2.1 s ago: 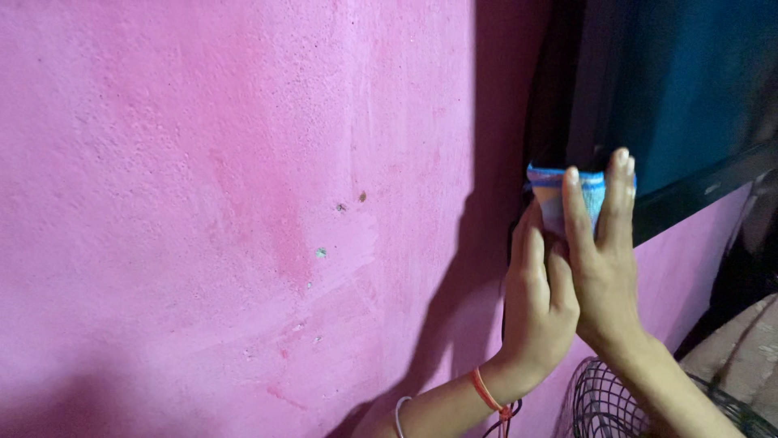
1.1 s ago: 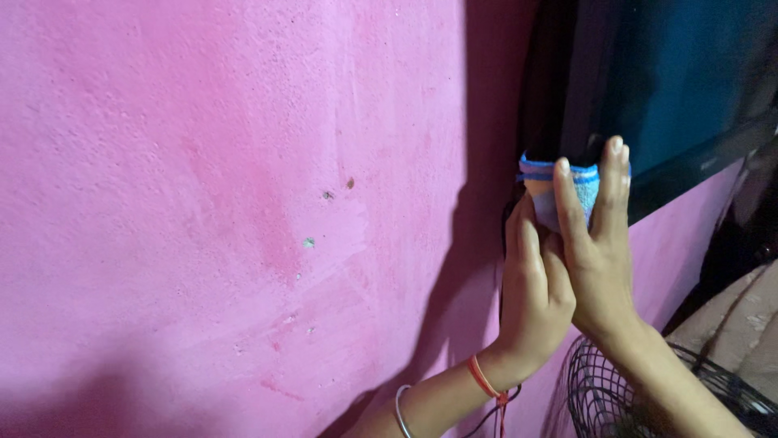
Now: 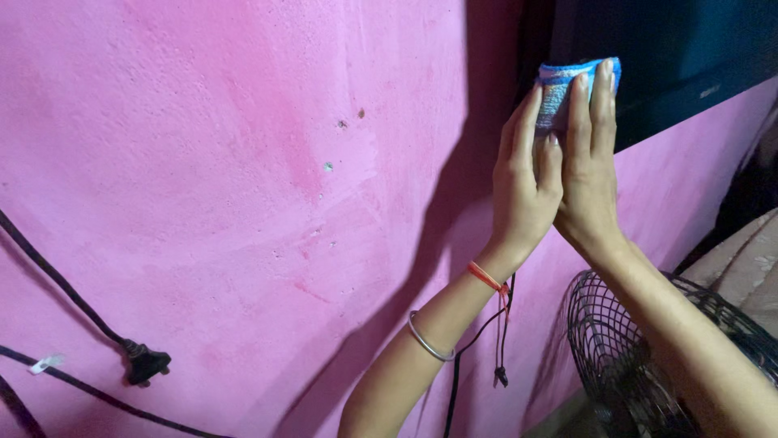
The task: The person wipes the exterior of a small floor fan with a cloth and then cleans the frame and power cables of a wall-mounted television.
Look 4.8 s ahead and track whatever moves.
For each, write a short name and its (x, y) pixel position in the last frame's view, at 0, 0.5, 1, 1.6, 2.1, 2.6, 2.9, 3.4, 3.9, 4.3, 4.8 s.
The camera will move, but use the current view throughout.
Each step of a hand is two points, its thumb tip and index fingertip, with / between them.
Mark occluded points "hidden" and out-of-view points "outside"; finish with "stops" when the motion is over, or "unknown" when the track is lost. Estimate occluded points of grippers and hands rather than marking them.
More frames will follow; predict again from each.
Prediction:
multicoloured cloth with blue trim: (564, 92) (555, 121) (567, 102) (558, 141) (558, 188) (552, 76) (567, 120) (556, 103) (535, 185) (468, 136) (481, 78)
flat black television power cable: (458, 358) (458, 358) (458, 358) (458, 358) (458, 358) (486, 326) (450, 287) (454, 284) (454, 287) (448, 290) (448, 298)
left hand: (552, 138)/(536, 88) (539, 180)/(523, 130) (543, 139)/(523, 94) (533, 185)/(517, 142) (562, 233)/(553, 197) (479, 151)/(476, 123) (444, 128)/(448, 106) (447, 122)/(450, 98) (449, 129)/(456, 107) (440, 118)/(440, 101) (448, 122)/(448, 110)
right hand: (540, 145)/(584, 85) (528, 180)/(570, 130) (535, 142)/(561, 85) (535, 178)/(550, 138) (551, 226)/(575, 177) (530, 141)/(508, 93) (525, 187)/(492, 156) (509, 158)/(513, 136) (480, 208)/(459, 190) (484, 133)/(467, 125) (525, 48)/(490, 42)

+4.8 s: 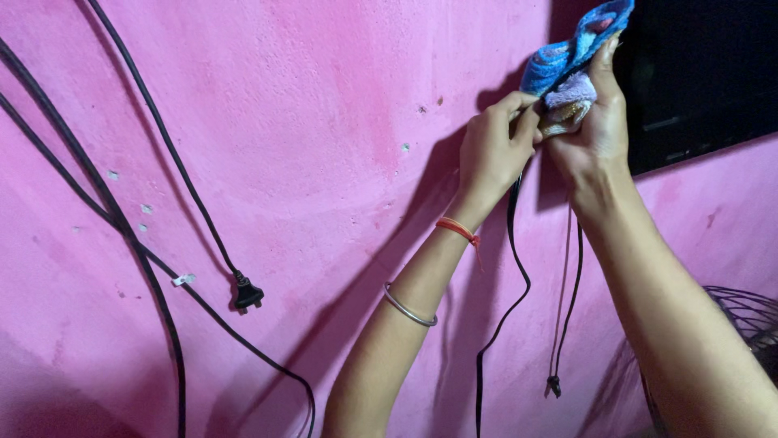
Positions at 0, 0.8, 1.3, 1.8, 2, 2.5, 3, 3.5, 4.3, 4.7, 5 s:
multicoloured cloth with blue trim: (571, 71) (564, 84) (567, 81) (568, 80) (550, 95) (545, 110) (525, 124) (525, 122) (519, 147) (524, 129) (487, 168)
flat black television power cable: (520, 265) (487, 247) (495, 251) (503, 255) (504, 253) (495, 252) (472, 266) (477, 279) (509, 318) (508, 333) (473, 329)
left hand: (536, 109)/(537, 100) (537, 117)/(531, 108) (537, 124)/(535, 111) (536, 123)/(536, 112) (534, 116)/(529, 101) (517, 157)/(524, 159) (510, 148)/(508, 141) (498, 174)/(500, 175) (487, 192)/(488, 191) (493, 201)/(495, 197) (462, 198)/(465, 199)
right hand: (617, 42)/(583, 38) (584, 66)/(567, 68) (597, 54)/(561, 66) (594, 54)/(558, 68) (569, 79)/(540, 97) (565, 82)/(540, 101) (535, 106)/(514, 124) (536, 106)/(514, 130) (522, 131)/(508, 158) (528, 109)/(511, 140) (492, 147)/(477, 174)

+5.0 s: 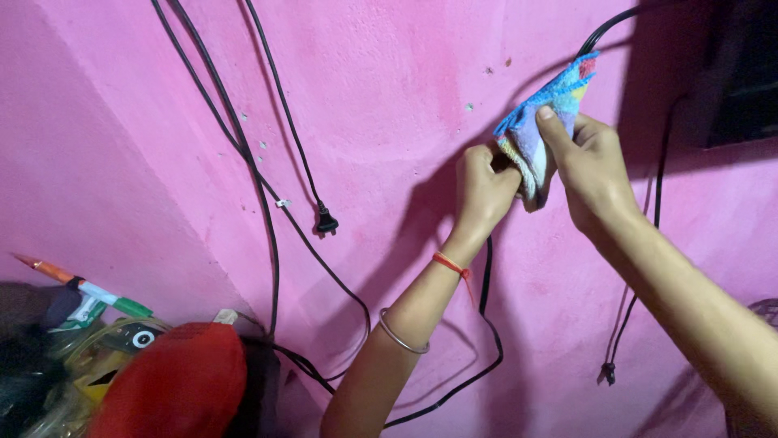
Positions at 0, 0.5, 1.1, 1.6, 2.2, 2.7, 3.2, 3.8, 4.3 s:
multicoloured cloth with blue trim: (539, 128) (531, 123) (543, 114) (537, 129) (552, 138) (571, 148) (562, 163) (559, 167) (568, 156)
flat black television power cable: (489, 263) (476, 257) (493, 252) (485, 254) (496, 262) (490, 281) (500, 287) stops
left hand: (520, 159)/(524, 159) (514, 155)/(516, 154) (526, 162)/(527, 168) (521, 157)/(526, 156) (531, 165)/(532, 168) (547, 189)/(548, 196) (544, 199)/(551, 198) (543, 206)/(550, 209) (542, 204)/(551, 210)
right hand: (545, 108)/(529, 133) (540, 102)/(524, 122) (549, 94)/(535, 120) (543, 115)/(533, 140) (562, 120)/(548, 140) (581, 132)/(565, 150) (572, 150)/(556, 173) (562, 159)/(548, 182) (576, 143)/(560, 171)

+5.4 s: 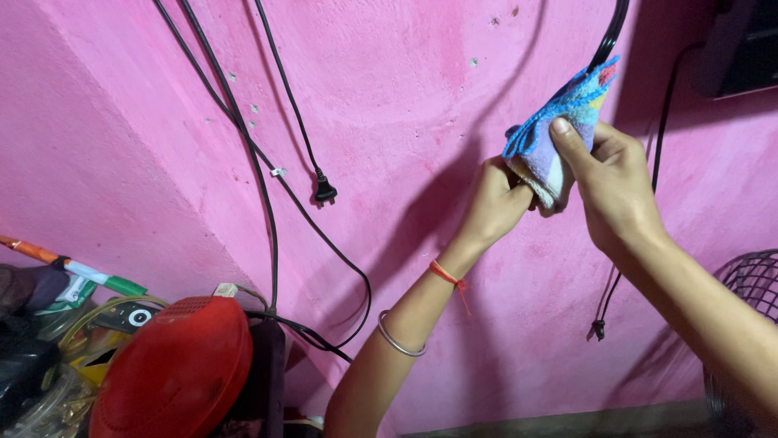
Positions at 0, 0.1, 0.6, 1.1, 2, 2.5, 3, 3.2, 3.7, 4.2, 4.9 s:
multicoloured cloth with blue trim: (556, 134) (563, 128) (568, 130) (573, 132) (574, 137) (549, 152) (523, 193) (528, 211) (568, 219) (557, 197) (545, 189)
flat black television power cable: (520, 183) (476, 263) (450, 234) (515, 192) (522, 190) (501, 199) (463, 231) (472, 256) (506, 271) (505, 243) (504, 244)
left hand: (537, 175)/(544, 180) (542, 176)/(549, 184) (539, 173)/(546, 178) (537, 184)/(550, 181) (508, 197)/(512, 191) (493, 205)/(504, 206) (487, 219)/(490, 210) (496, 234)/(498, 226) (528, 259)/(531, 251) (517, 251)/(520, 242) (499, 252)/(506, 248)
right hand: (559, 124)/(543, 147) (566, 118)/(550, 140) (569, 119)/(553, 142) (580, 118)/(561, 138) (582, 121)/(561, 143) (559, 142)/(535, 160) (532, 182)/(508, 199) (539, 200)/(518, 209) (583, 200)/(555, 221) (575, 175)/(554, 198) (560, 168)/(537, 182)

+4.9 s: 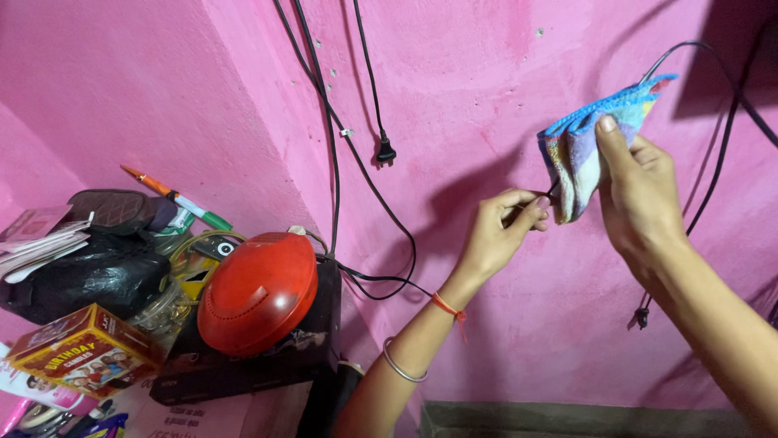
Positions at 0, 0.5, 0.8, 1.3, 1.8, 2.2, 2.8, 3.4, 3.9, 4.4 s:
multicoloured cloth with blue trim: (592, 141) (549, 175) (574, 157) (575, 170) (561, 202) (528, 206) (541, 190) (538, 183) (576, 146) (564, 156)
flat black television power cable: (548, 193) (501, 201) (530, 206) (525, 206) (507, 227) (484, 233) (496, 226) (497, 217) (529, 211) (520, 204)
left hand: (542, 203)/(550, 202) (527, 201)/(526, 191) (530, 222)/(530, 217) (511, 220)/(511, 219) (523, 225)/(521, 222) (513, 223)/(512, 216) (518, 218)/(521, 214) (516, 211)/(520, 206) (522, 201)/(532, 202) (535, 198)/(541, 199)
right hand: (608, 122)/(585, 135) (551, 174)/(540, 183) (578, 156)/(563, 166) (587, 159)/(567, 169) (580, 179)/(551, 186) (532, 201)/(518, 211) (542, 185)/(529, 199) (541, 175)/(528, 187) (587, 128)/(571, 140) (570, 141)/(556, 156)

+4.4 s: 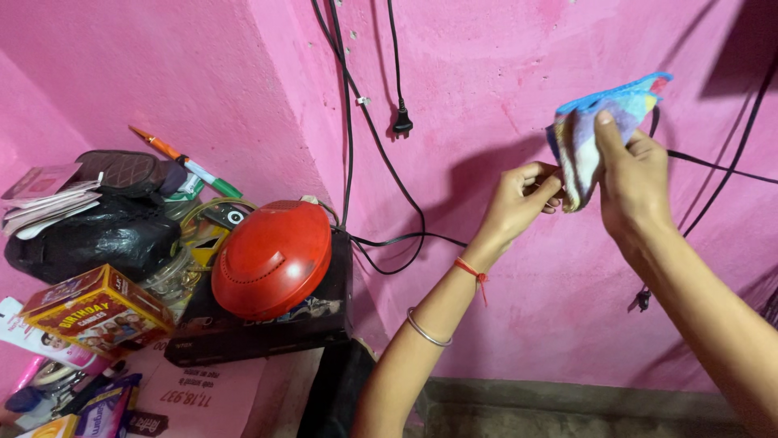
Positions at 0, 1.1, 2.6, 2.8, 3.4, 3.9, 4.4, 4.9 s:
multicoloured cloth with blue trim: (598, 131) (589, 141) (537, 161) (530, 165) (508, 171) (489, 181) (485, 188) (459, 206)
flat black television power cable: (545, 183) (521, 177) (490, 194) (483, 195) (464, 200) (446, 200) (438, 201) (415, 212)
left hand: (560, 177)/(565, 179) (535, 168)/(539, 165) (495, 190)/(501, 191) (493, 191)/(497, 191) (472, 196)/(475, 193) (443, 207)/(445, 208) (418, 210)/(433, 209) (421, 213)/(433, 215)
right hand: (605, 116)/(589, 132) (598, 122)/(575, 136) (531, 160)/(522, 164) (526, 160)/(519, 162) (501, 169)/(495, 170) (484, 176)/(477, 175) (479, 187)/(472, 185) (448, 205)/(438, 201)

